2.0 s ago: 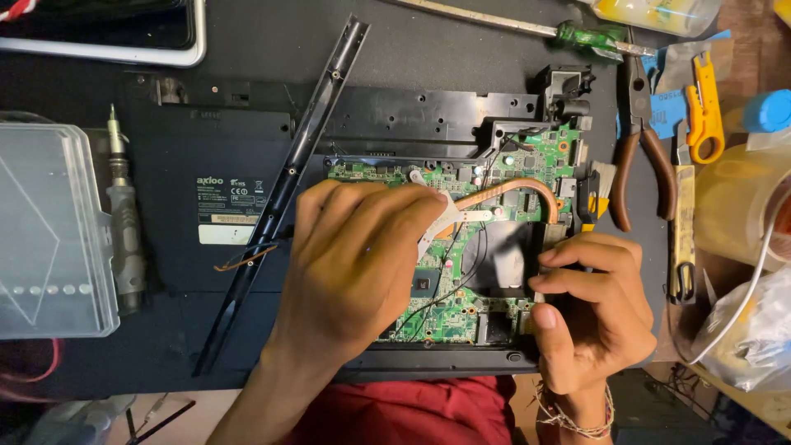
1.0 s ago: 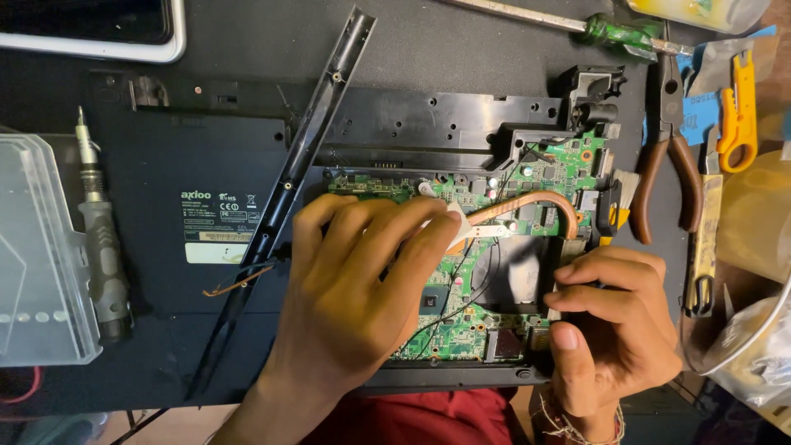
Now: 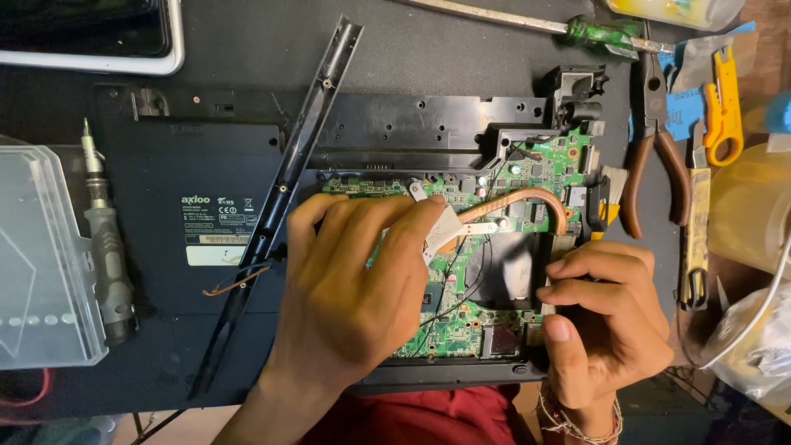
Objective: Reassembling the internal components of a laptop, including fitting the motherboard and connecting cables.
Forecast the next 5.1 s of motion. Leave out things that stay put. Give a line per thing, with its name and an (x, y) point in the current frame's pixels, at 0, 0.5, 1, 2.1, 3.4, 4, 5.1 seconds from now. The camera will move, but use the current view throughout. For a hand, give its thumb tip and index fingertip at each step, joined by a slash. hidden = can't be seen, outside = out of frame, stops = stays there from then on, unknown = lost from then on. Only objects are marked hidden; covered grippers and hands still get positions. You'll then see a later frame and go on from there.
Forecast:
left hand: (404, 224)/(435, 205) (432, 221)/(443, 220) (446, 228)/(444, 240) (433, 238)/(434, 264) (434, 229)/(434, 246) (432, 231)/(437, 213) (465, 292)/(447, 289)
right hand: (556, 312)/(544, 294) (560, 312)/(543, 293) (562, 311)/(546, 295) (560, 311)/(544, 295) (561, 309)/(547, 295) (561, 309)/(546, 295) (649, 351)/(710, 336)

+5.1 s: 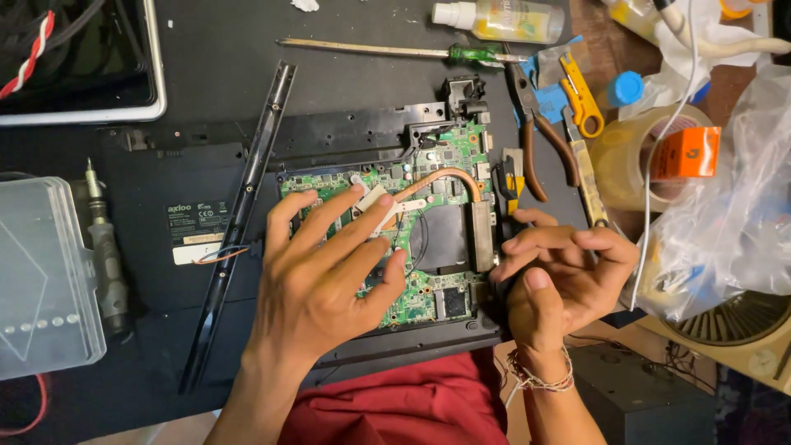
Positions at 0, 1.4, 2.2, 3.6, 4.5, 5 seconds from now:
left hand: (396, 245)/(384, 248) (421, 293)/(397, 265) (370, 314)/(370, 323) (383, 347)/(358, 355) (343, 392)/(312, 350) (323, 383)/(314, 363)
right hand: (540, 265)/(578, 243) (498, 256)/(488, 258) (424, 285)/(411, 266) (409, 318)/(390, 302) (377, 339)/(364, 326) (380, 323)/(383, 315)

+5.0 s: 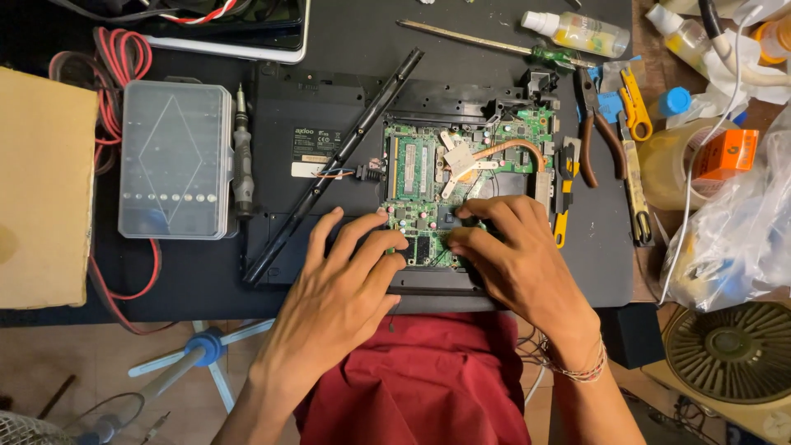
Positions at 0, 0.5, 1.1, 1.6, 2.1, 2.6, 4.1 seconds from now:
long black plastic hinge cover strip: (336, 164) (336, 164) (336, 164) (336, 164) (336, 164) (355, 149) (394, 57)
short power jack cable with coloured wires: (347, 172) (347, 172) (347, 172) (347, 172) (347, 172) (347, 154) (451, 23)
left hand: (392, 298)/(395, 270) (392, 288)/(393, 268) (390, 264)/(385, 292) (386, 274)/(390, 290) (390, 293)/(392, 283) (312, 196)/(322, 189) (396, 79)/(401, 57)
right hand: (454, 247)/(459, 239) (459, 238)/(463, 233) (454, 249)/(457, 239) (441, 309)/(452, 268) (432, 304)/(441, 271) (415, 229)/(416, 211) (433, 92)/(445, 20)

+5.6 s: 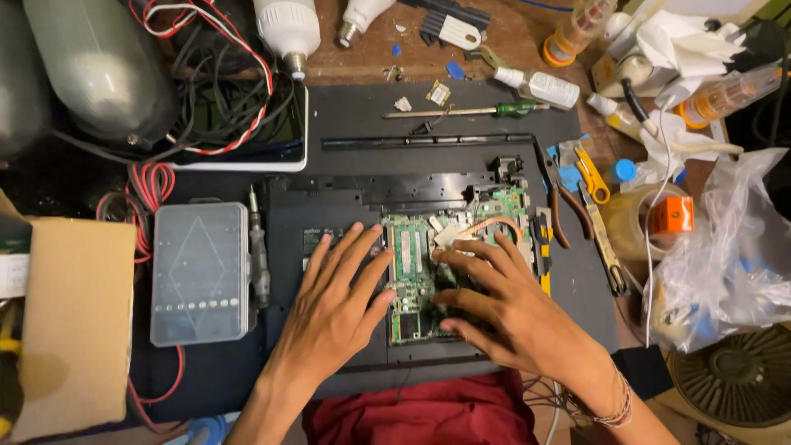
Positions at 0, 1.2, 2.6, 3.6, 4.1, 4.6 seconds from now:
black laptop with exposed motherboard: (398, 272) (398, 272) (382, 287) (388, 283) (373, 291) (395, 284)
left hand: (392, 291)/(390, 254) (316, 355)/(304, 338) (265, 407)/(236, 386) (277, 394)/(236, 352) (269, 404)/(237, 368) (282, 392)/(241, 352)
right hand: (442, 324)/(434, 303) (416, 380)/(419, 357) (304, 405)/(298, 370) (311, 404)/(235, 345) outside/(325, 371) (483, 397)/(459, 358)

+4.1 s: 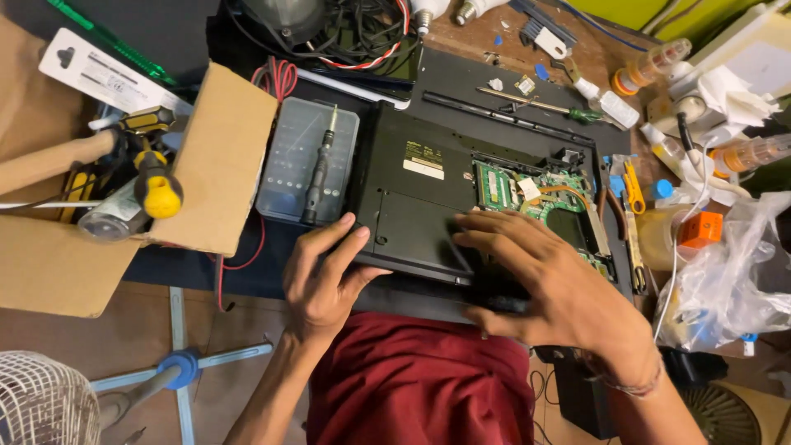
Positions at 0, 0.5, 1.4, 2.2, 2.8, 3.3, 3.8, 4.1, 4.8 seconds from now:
black laptop with exposed motherboard: (480, 204) (499, 204) (500, 215) (468, 222) stops
left hand: (381, 269)/(362, 231) (398, 259)/(369, 218) (491, 277)/(474, 262) (468, 313)/(477, 287) (474, 305)/(477, 282) (479, 303)/(477, 289) (471, 293)/(466, 282) (467, 290)/(461, 281) (454, 299)/(467, 277)
right hand: (464, 317)/(451, 241) (579, 289)/(564, 255) (565, 299)/(545, 260) (513, 300)/(501, 288) (522, 284)/(515, 267) (525, 274)/(520, 269) (516, 264)/(523, 268) (517, 271)/(519, 268) (510, 274)/(518, 276)

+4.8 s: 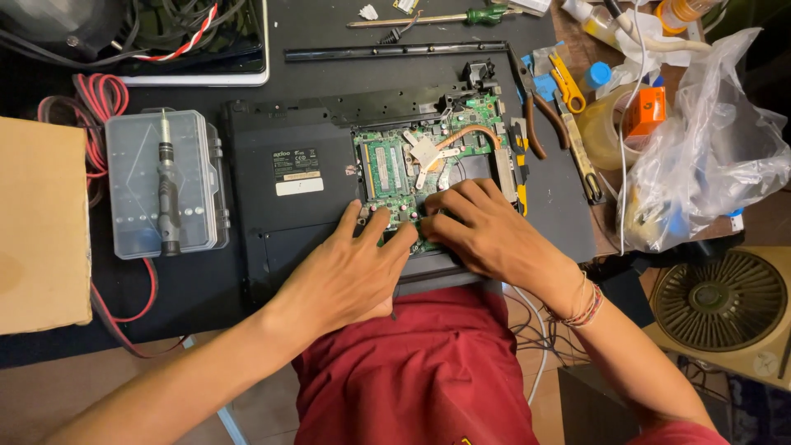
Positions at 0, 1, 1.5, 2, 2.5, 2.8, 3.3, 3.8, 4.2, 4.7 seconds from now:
black laptop with exposed motherboard: (373, 189) (373, 189) (373, 189) (373, 189) (373, 189) (373, 189) (379, 186) (380, 186) (398, 179) (396, 176)
left hand: (378, 275)/(387, 248) (389, 280)/(382, 252) (388, 272)/(387, 251) (390, 277)/(385, 253) (440, 291)/(417, 253) (452, 267)/(447, 247) (476, 262)/(477, 241) (503, 258)/(499, 234) (542, 253)/(522, 224) (524, 243)/(510, 228)
right hand: (425, 232)/(436, 231) (418, 222)/(427, 219) (422, 215)/(426, 213) (427, 221)/(424, 208) (530, 244)/(531, 221) (517, 261)/(540, 202) (512, 263)/(531, 202) (523, 264)/(536, 202) (539, 257)/(547, 205) (545, 274)/(555, 213)

